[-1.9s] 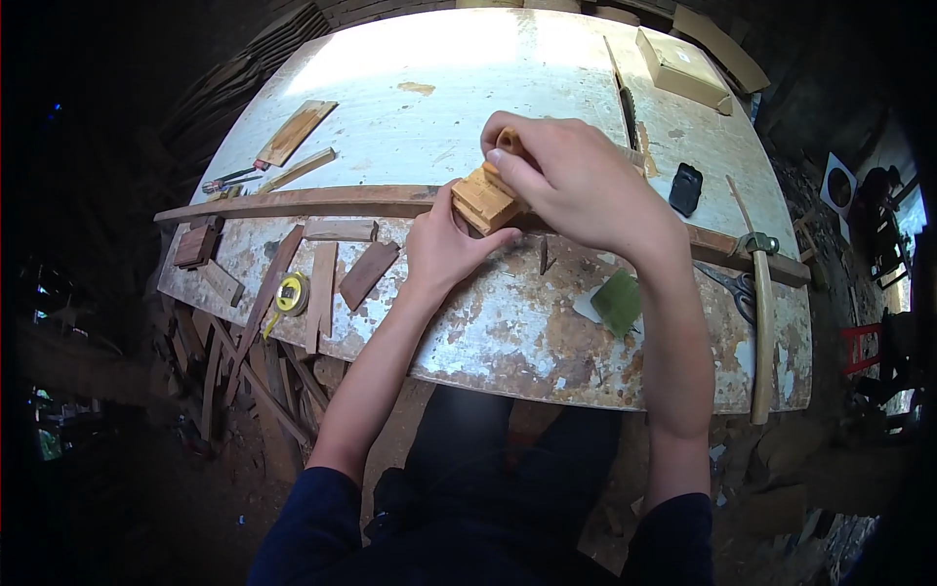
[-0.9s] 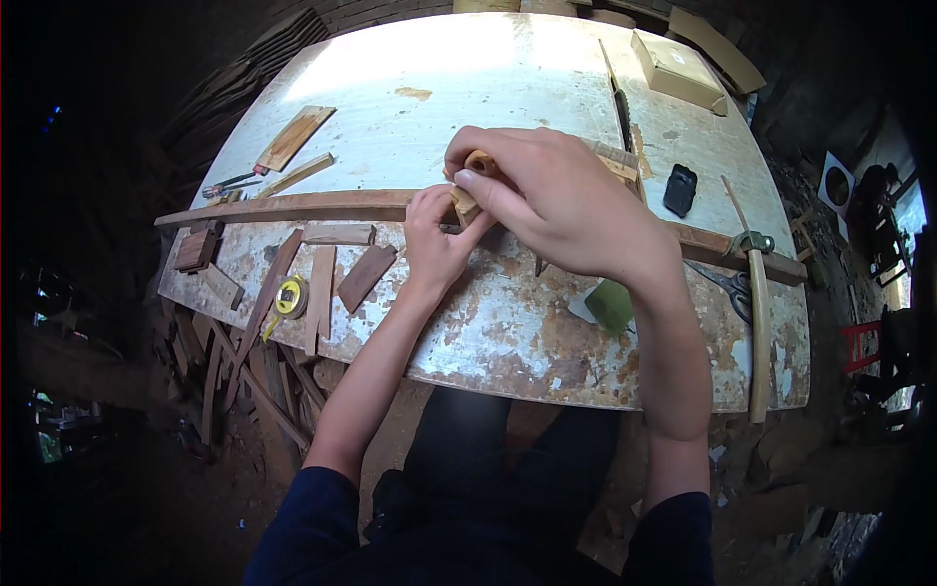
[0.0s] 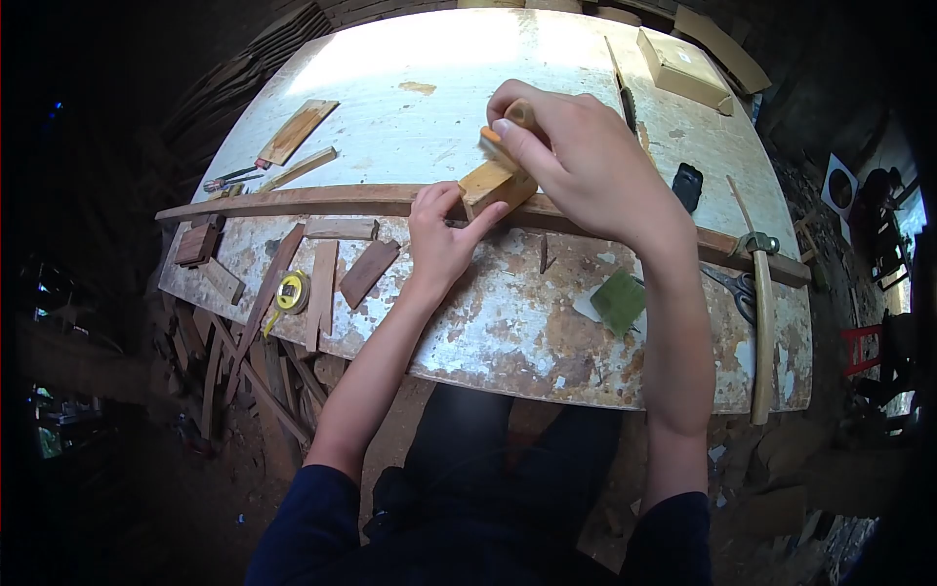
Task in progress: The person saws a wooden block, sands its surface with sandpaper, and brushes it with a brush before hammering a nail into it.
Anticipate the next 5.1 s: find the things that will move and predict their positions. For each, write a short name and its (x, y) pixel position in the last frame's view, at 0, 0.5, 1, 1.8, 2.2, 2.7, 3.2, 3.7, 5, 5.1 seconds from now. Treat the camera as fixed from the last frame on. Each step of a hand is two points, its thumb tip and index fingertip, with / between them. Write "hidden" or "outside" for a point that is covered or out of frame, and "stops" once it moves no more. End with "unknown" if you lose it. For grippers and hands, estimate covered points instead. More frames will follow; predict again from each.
yellowish wooden block: (495, 188) (491, 190) (484, 195) (477, 192) (474, 194) (468, 196) (473, 193) (476, 197) (476, 195) (480, 187)
paintbrush with orange handle: (507, 136) (493, 147) (494, 154) (501, 146) (450, 195) (475, 164) (483, 147) (487, 156) (489, 181) (495, 189)
left hand: (501, 211)/(470, 199) (494, 206)/(465, 208) (462, 177)/(472, 206) (493, 218)/(427, 145) (493, 216)/(424, 143) (501, 216)/(420, 143) stops
right hand: (500, 131)/(497, 131) (497, 136)/(490, 137) (495, 140)/(494, 140) (489, 159)/(492, 155) (458, 188)/(452, 180) (466, 168)/(466, 160) (463, 151)/(481, 157) (483, 173)/(479, 165) (501, 203)/(493, 199) (503, 202)/(495, 198)

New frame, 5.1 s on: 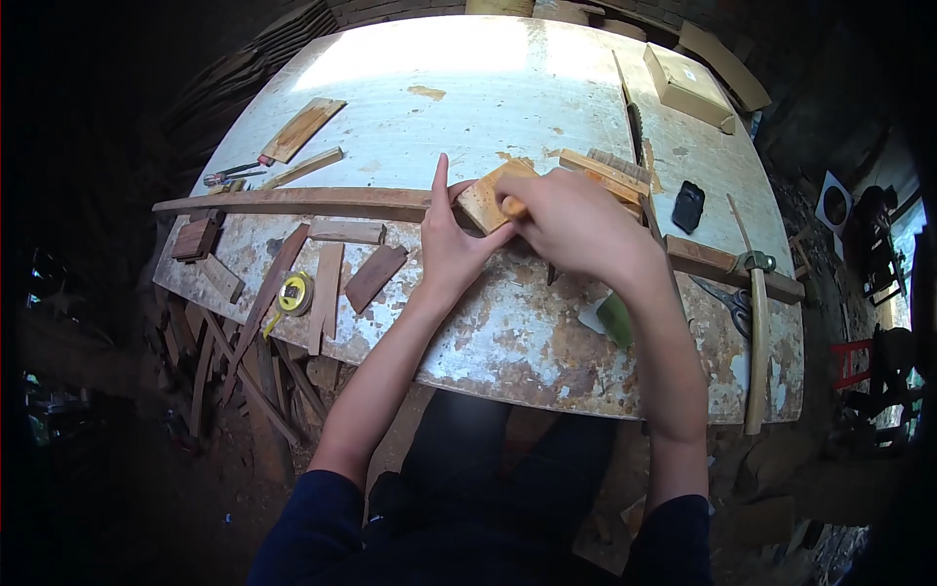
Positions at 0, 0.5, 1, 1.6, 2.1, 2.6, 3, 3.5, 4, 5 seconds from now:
yellowish wooden block: (493, 198) (491, 196) (492, 195) (490, 194) (502, 190) (509, 180) stops
paintbrush with orange handle: (514, 202) (512, 197) (501, 201) (508, 214) (515, 201) (497, 217) (511, 196) (504, 217) (500, 231) (502, 227)
left hand: (515, 224)/(437, 154) (512, 224)/(432, 154) (507, 221)/(432, 155) (504, 224)/(435, 153) (500, 236)/(488, 184) (503, 222)/(479, 212) (505, 226)/(481, 210) (508, 229)/(482, 213) (502, 229)/(476, 220) (509, 226)/(485, 211)
right hand: (522, 215)/(513, 210) (520, 205)/(507, 197) (513, 210)/(503, 204) (523, 223)/(505, 214) (511, 214)/(517, 211) (510, 217)/(505, 206) (523, 230)/(516, 214) (531, 241)/(516, 227) (520, 249)/(505, 244) (525, 229)/(515, 219)

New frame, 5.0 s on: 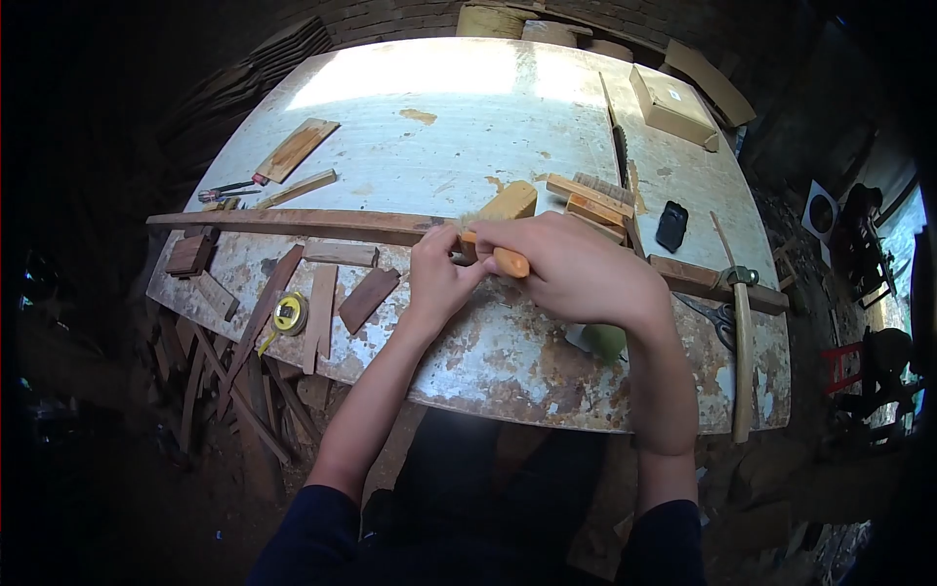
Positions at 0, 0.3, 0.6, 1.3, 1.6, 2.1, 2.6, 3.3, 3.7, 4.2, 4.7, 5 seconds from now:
yellowish wooden block: (499, 211) (496, 215) (491, 217) (497, 214) (493, 217) (489, 227) (523, 273) (528, 340) (527, 345) (524, 336) stops
paintbrush with orange handle: (492, 252) (506, 225) (513, 229) (501, 229) (519, 213) (706, 264) (703, 302) (703, 302) (703, 302) (692, 285) (531, 349) (559, 339)
left hand: (498, 250)/(475, 235) (498, 252)/(475, 239) (498, 252)/(474, 238) (497, 252)/(477, 237) (498, 248)/(476, 236) (473, 223)/(466, 214) (506, 256)/(506, 240) (516, 336)/(496, 304) (508, 385)/(513, 298) (517, 375)/(481, 297) (518, 376)/(472, 293) (516, 377)/(470, 295)
right hand: (513, 254)/(504, 245) (528, 243)/(516, 232) (523, 240)/(512, 226) (524, 253)/(510, 240) (515, 228)/(506, 210) (702, 228)/(707, 221) (697, 386)/(692, 387) (707, 429)/(707, 419) (712, 339)/(717, 327) (681, 284)/(691, 277) (550, 352)/(534, 324) (574, 348)/(552, 320)

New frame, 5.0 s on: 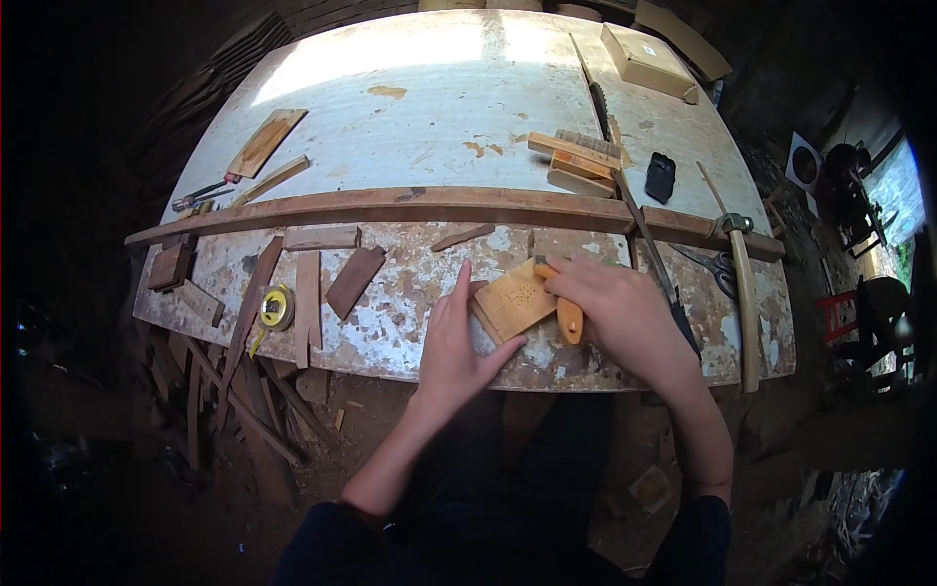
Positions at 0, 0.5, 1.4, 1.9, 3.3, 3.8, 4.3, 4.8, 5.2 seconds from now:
paintbrush with orange handle: (562, 297) (694, 274) (695, 318) stops
claw hammer with wooden handle: (745, 290) (745, 290) (745, 290) (749, 279) (682, 319) (673, 318) (674, 316) (668, 325) (668, 324)
left hand: (519, 344)/(461, 262) (520, 342)/(465, 259) (414, 268)/(407, 266) (435, 258)/(422, 263) (508, 279)/(512, 272) (509, 289)/(516, 282) (509, 291)/(514, 285) (510, 291)/(515, 286) (511, 290)/(526, 272)
right hand: (577, 305)/(552, 278) (703, 296)/(686, 266) (724, 338)/(730, 327) (741, 323)/(746, 321) (662, 342)/(662, 329) (661, 342)/(660, 328) (659, 343)/(659, 327) (658, 342)/(657, 326) (684, 333)/(655, 319)

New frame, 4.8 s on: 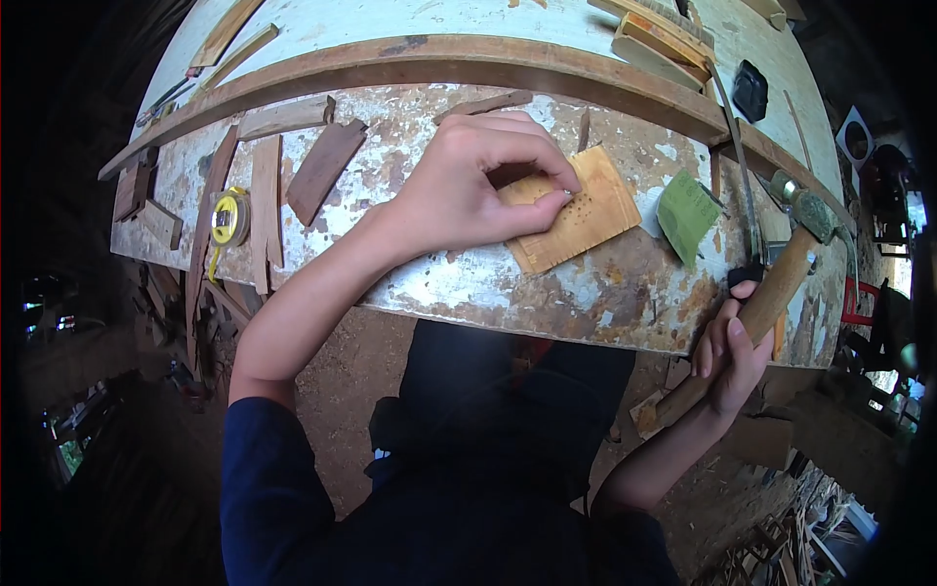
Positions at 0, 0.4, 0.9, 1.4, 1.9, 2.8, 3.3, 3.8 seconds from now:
claw hammer with wooden handle: (763, 303) (762, 301) (677, 320) (677, 322) (663, 309) (625, 332) (626, 336) (667, 186)
left hand: (554, 197)/(564, 191) (555, 196)/(585, 172) (554, 197)/(594, 140) (551, 199)/(591, 135) (560, 217)/(593, 140) (556, 258)/(559, 159) (554, 254)/(557, 152) (579, 204)/(588, 149)
right hand: (738, 313)/(734, 285) (771, 315)/(734, 275) (691, 398)/(647, 310) (682, 414)/(629, 314) (697, 379)/(634, 293) (635, 393)/(611, 316) (641, 398)/(611, 317) (663, 192)/(644, 147)

